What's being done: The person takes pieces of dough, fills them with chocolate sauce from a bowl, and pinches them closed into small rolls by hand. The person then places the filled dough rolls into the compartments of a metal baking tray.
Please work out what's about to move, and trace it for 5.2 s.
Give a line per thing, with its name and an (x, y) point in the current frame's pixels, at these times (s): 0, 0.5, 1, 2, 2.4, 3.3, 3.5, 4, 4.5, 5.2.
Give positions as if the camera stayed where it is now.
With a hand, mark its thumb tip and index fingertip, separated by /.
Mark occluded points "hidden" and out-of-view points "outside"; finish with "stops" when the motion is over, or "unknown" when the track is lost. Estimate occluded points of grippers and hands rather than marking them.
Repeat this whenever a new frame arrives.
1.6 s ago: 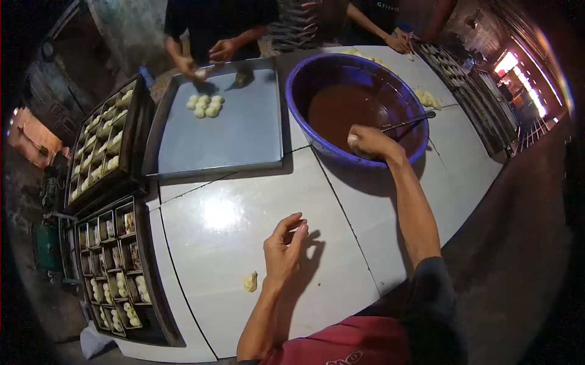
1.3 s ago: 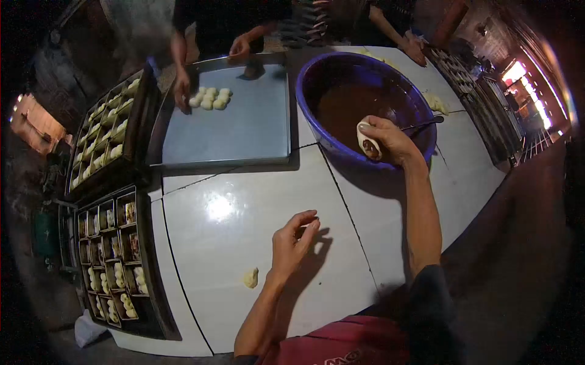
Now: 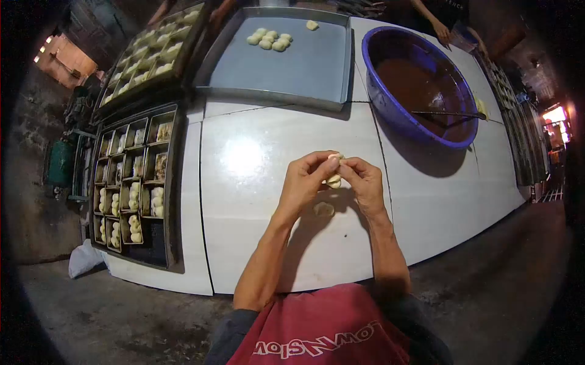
pale dough piece: (335, 170) (333, 169) (332, 181) (326, 196) stops
pale dough piece: (312, 26) (312, 26) (312, 26) (312, 26) (312, 26) (311, 25) (312, 29) (272, 151) (345, 176) (417, 106)
small yellowish dough scrap: hidden hidden hidden (286, 208) (269, 187) hidden hidden hidden (267, 189) (267, 189)
left hand: (336, 159)/(337, 157) (327, 169)/(330, 161) (324, 171)/(329, 172) (283, 204)/(287, 200) (268, 188)/(267, 186) (276, 200)/(271, 187) (278, 196)/(266, 182) (270, 176)/(257, 162) (330, 168)/(316, 141) (354, 166)/(349, 155)
right hand: (341, 168)/(334, 165) (336, 175)/(348, 155) (329, 182)/(331, 167) (309, 210)/(316, 177) (307, 143)/(306, 139) (310, 29)/(312, 25) (311, 29)/(314, 21) (273, 149)/(273, 138) (339, 181)/(345, 172) (413, 109)/(414, 110)

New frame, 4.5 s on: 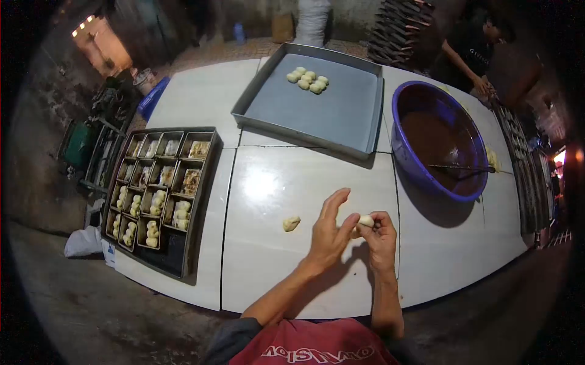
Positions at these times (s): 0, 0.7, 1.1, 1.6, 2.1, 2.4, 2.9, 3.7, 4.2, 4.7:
small filled dough roll: (334, 245) (334, 245) (334, 245) (334, 245) (334, 245) (334, 245) (334, 245) (334, 245) (332, 243) (337, 233)
pale dough piece: (365, 222) (433, 161) (432, 168) (402, 202) (363, 207) (361, 219) (351, 220) (352, 226) (341, 221) (346, 222)
left hand: (354, 213)/(345, 189) (372, 213)/(369, 202) (379, 218)/(377, 210) (392, 202)/(399, 203) (359, 209)/(358, 203) (362, 203)/(360, 202) (350, 207)/(351, 208) (349, 221)/(350, 216) (330, 246)/(319, 231) (345, 236)/(330, 215)
right hand: (359, 225)/(365, 218) (430, 164)/(430, 164) (430, 166)/(428, 169) (411, 188)/(408, 183) (362, 218)/(366, 206) (365, 213)/(362, 207) (351, 234)/(351, 219) (351, 224)/(355, 216) (344, 228)/(345, 217) (350, 226)/(349, 217)

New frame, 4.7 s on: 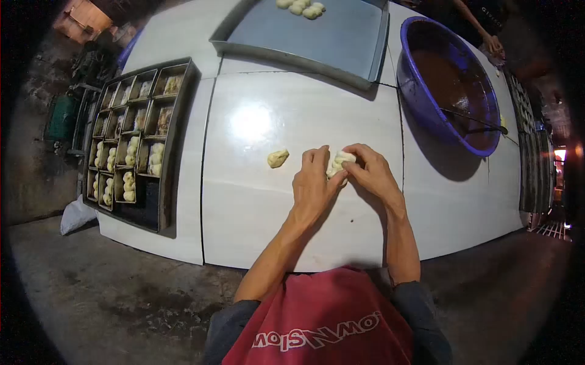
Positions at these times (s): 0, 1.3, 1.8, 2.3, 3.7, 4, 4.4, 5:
small filled dough roll: (334, 171) (167, 109) hidden hidden hidden hidden (162, 124) (162, 124)
pale dough piece: (339, 164) (169, 105) hidden hidden hidden hidden (164, 114) (164, 114)
pale dough piece: (346, 158) (172, 101) hidden hidden hidden hidden (168, 106) (168, 106)
soft yellow dough lump: hidden hidden hidden (505, 127) (490, 117) (477, 174) (393, 154) (347, 143)
pale dough piece: hidden hidden hidden hidden hidden hidden (412, 174) (400, 190)
left hand: (344, 175)/(325, 149) (176, 113)/(166, 104) (159, 103)/(153, 86) (408, 205)/(409, 195) (468, 173)/(461, 167) (470, 179)/(459, 167) (389, 156)/(384, 143) (380, 182)/(371, 156)
right hand: (349, 164)/(348, 152) (311, 165)/(311, 157) (410, 195)/(407, 189) (489, 172)/(486, 171) (476, 133)/(477, 131) (467, 179)/(467, 174) (411, 178)/(409, 164) (410, 190)/(417, 176)

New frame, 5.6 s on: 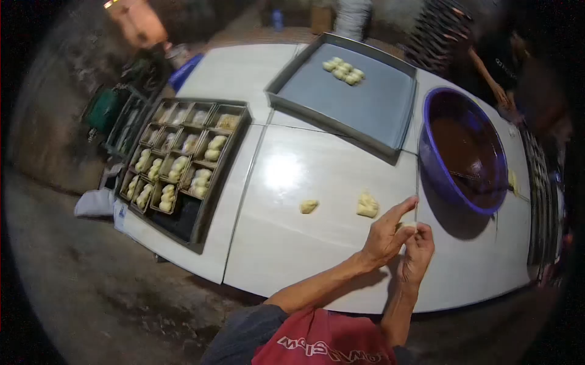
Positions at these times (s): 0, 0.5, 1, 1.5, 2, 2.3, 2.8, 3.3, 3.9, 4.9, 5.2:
soft yellow dough lump: (367, 205) (367, 205) (367, 205) (367, 205) (367, 205) (367, 205) (367, 205) (367, 205) (365, 205) (355, 209) (352, 206)
pale dough piece: (410, 227) (464, 173) (445, 173) (433, 199) (375, 207) (370, 223) (364, 226) (347, 238) stops
pale dough piece: hidden hidden hidden hidden hidden hidden hidden hidden hidden (376, 210) (390, 209)
left hand: (415, 230)/(409, 195) (408, 223)/(407, 208) (399, 221)/(398, 214) (423, 200)/(429, 200) (371, 210)/(371, 203) (369, 203)/(369, 202) (363, 220)/(366, 214) (343, 225)/(344, 223) (373, 215)/(360, 187) (360, 212)/(355, 213) (365, 223)/(358, 182)
right hand: (408, 231)/(410, 225) (468, 166)/(465, 167) (444, 173)/(446, 174) (446, 183)/(441, 179) (373, 218)/(380, 206) (371, 215)/(368, 209) (368, 218)/(375, 211) (349, 242)/(352, 235) (372, 198)/(373, 196) (366, 212)/(369, 208) (398, 210)/(394, 200)

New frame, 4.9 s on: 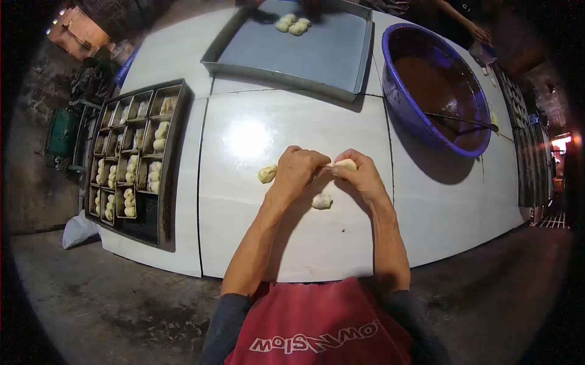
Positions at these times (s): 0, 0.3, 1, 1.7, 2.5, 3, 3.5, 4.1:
soft yellow dough lump: (320, 168) (318, 164) (311, 159) stops
pale dough piece: (345, 165) (360, 162) (400, 167) (427, 120) (363, 149) (340, 167) (337, 166) (321, 189)
left hand: (326, 170)/(321, 172) (335, 182)/(319, 137) (413, 192)/(397, 135) (376, 171)/(370, 159) (349, 148)/(350, 145) (337, 142)/(337, 142) (330, 161)/(333, 152) (291, 164)/(283, 154)
right hand: (333, 169)/(335, 164) (370, 162)/(363, 151) (396, 169)/(396, 157) (421, 124)/(422, 125) (364, 164)/(369, 134) (343, 157)/(338, 151) (341, 158)/(342, 155) (328, 189)/(329, 181)

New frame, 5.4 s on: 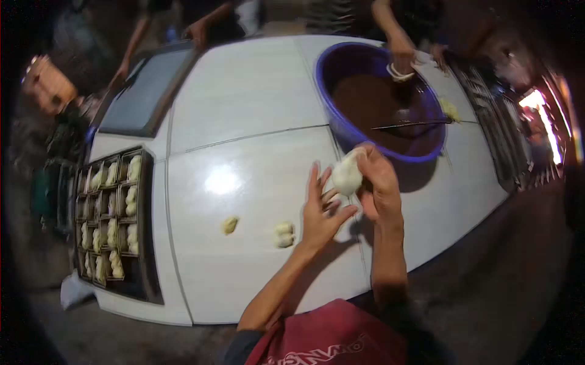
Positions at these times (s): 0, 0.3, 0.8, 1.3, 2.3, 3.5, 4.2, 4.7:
soft yellow dough lump: (347, 173) (376, 133) (371, 141) (291, 187) (284, 209) (261, 231) (105, 202) (97, 203)
pale dough piece: (284, 241) (284, 241) (284, 241) hidden hidden (269, 249) (107, 209) (101, 215)
pale dough piece: (284, 229) (284, 229) (284, 229) hidden hidden (263, 239) (106, 205) (99, 209)
left hand: (353, 203)/(315, 166) (321, 195)/(314, 183) (345, 170)/(350, 166) (282, 189)/(286, 184) (279, 205)/(286, 198) (262, 253)/(240, 229) (115, 294)/(111, 286) (109, 291)/(105, 284)
right hand: (362, 155)/(356, 152) (376, 133)/(374, 133) (373, 117)/(367, 122) (286, 204)/(289, 178) (286, 199)/(290, 197) (261, 240)/(259, 226) (106, 205)/(113, 195) (102, 192)/(110, 178)

